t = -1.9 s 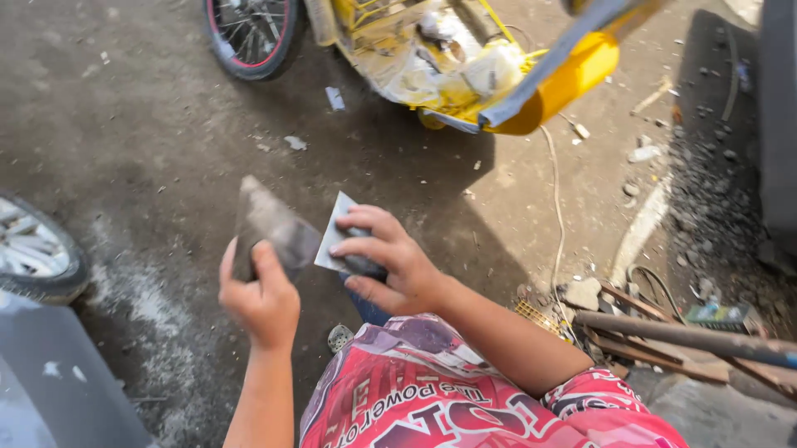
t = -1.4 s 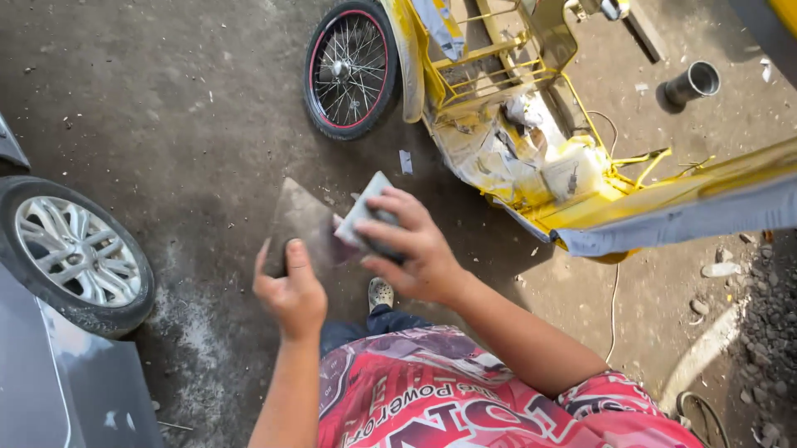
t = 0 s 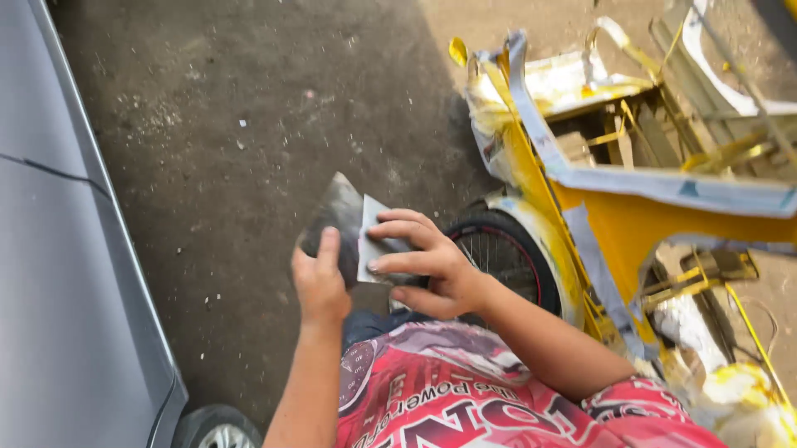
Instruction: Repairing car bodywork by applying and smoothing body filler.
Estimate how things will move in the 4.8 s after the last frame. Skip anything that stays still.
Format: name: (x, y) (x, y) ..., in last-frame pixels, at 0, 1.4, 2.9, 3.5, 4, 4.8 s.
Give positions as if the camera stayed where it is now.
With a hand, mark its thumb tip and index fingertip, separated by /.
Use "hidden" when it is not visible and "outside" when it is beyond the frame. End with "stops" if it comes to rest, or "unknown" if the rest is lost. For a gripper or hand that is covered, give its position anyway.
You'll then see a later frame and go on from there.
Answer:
large metal putty scraper: (336, 224) outside outside outside outside outside
small metal putty scraper: (380, 243) outside outside outside outside outside
left hand: (323, 230)/(323, 218) outside outside outside outside outside
right hand: (396, 294)/(377, 266) outside outside outside outside outside

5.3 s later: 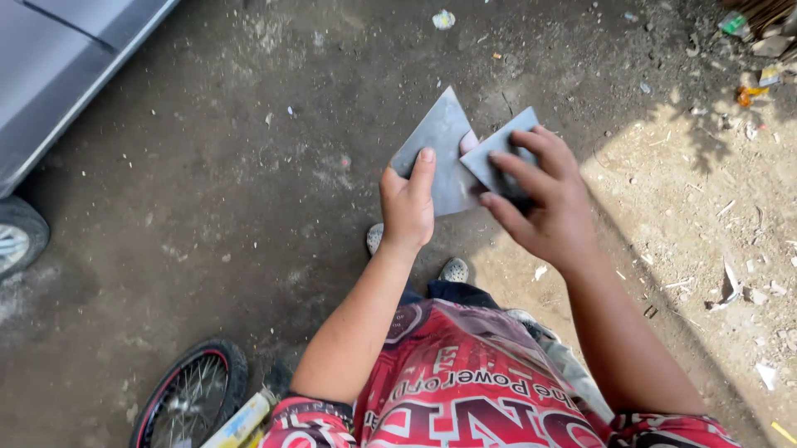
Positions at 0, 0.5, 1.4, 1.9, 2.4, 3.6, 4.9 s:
large metal putty scraper: (437, 153) (445, 142) (441, 126) (432, 135) (476, 136) outside outside
small metal putty scraper: (504, 156) (480, 153) (468, 146) (463, 146) (520, 155) outside outside
left hand: (426, 150)/(433, 141) (433, 142)/(440, 137) (431, 131)/(436, 131) (423, 135)/(430, 133) (462, 128)/(474, 119) outside outside
right hand: (490, 198)/(502, 155) (473, 190)/(474, 160) (457, 176)/(461, 149) (451, 175)/(454, 148) (519, 183)/(520, 149) outside outside

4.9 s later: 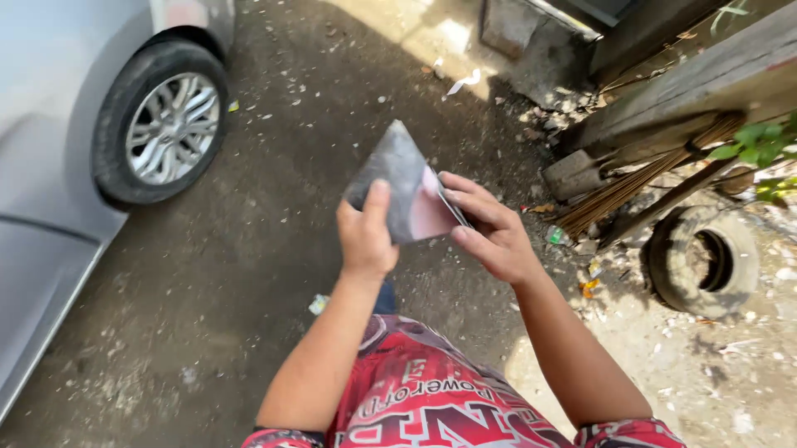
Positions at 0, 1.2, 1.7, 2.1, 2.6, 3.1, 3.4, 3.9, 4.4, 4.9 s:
large metal putty scraper: (401, 187) outside outside outside outside outside outside outside outside outside
small metal putty scraper: (451, 205) outside outside outside outside outside outside outside outside outside
left hand: (382, 184)/(387, 175) outside outside outside outside outside outside outside outside outside
right hand: (458, 238)/(448, 199) outside outside outside outside outside outside outside outside outside

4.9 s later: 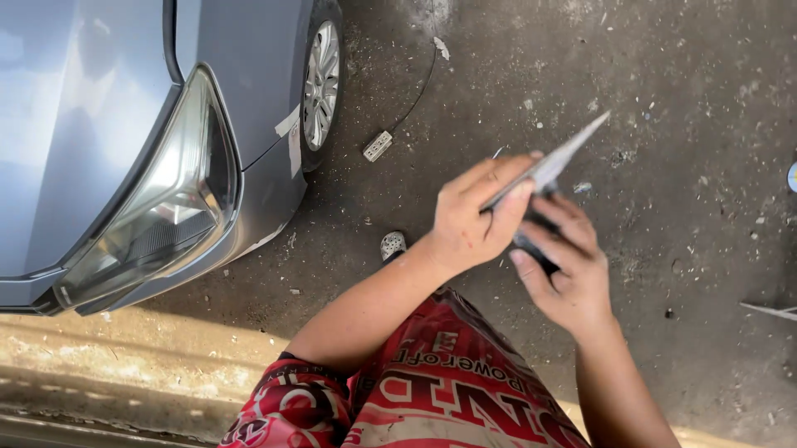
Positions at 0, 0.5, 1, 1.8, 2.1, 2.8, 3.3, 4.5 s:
large metal putty scraper: (548, 165) (479, 94) (509, 158) (438, 240) (421, 229) (447, 227) (417, 221) (431, 213)
small metal putty scraper: (538, 230) (579, 107) (603, 154) (520, 249) (500, 213) (484, 209) (496, 236) (477, 230)
left hand: (525, 186)/(531, 158) (469, 105)/(457, 95) (483, 169)/(477, 157) (412, 250)/(405, 231) (414, 252)/(398, 236) (436, 250)/(420, 231) (394, 231)/(388, 210) (422, 235)/(406, 216)
right hand: (518, 253)/(521, 223) (554, 155)/(562, 112) (610, 177)/(587, 148) (541, 277)/(518, 255) (501, 251)/(494, 223) (496, 250)/(484, 223) (520, 265)/(500, 244) (487, 265)/(471, 246)

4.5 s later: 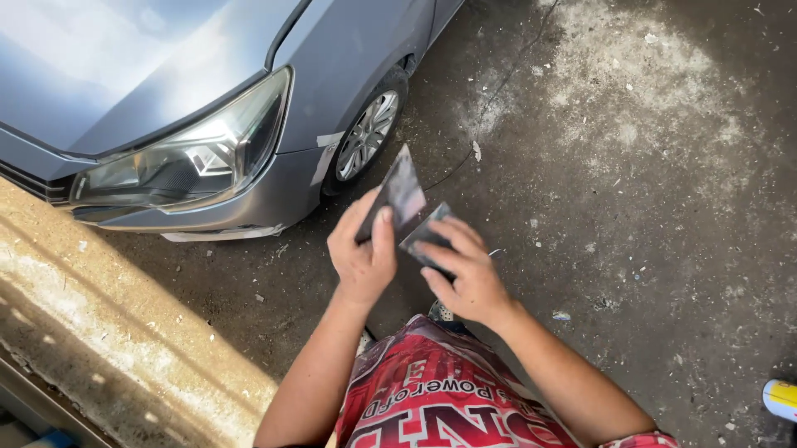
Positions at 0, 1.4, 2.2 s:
large metal putty scraper: (396, 195) (380, 215) (289, 193)
small metal putty scraper: (430, 238) (416, 247) (362, 248)
left hand: (383, 209)/(377, 190) (367, 225)/(360, 208) (273, 203)/(268, 196)
right hand: (427, 273)/(420, 247) (411, 281)/(400, 258) (361, 280)/(356, 252)

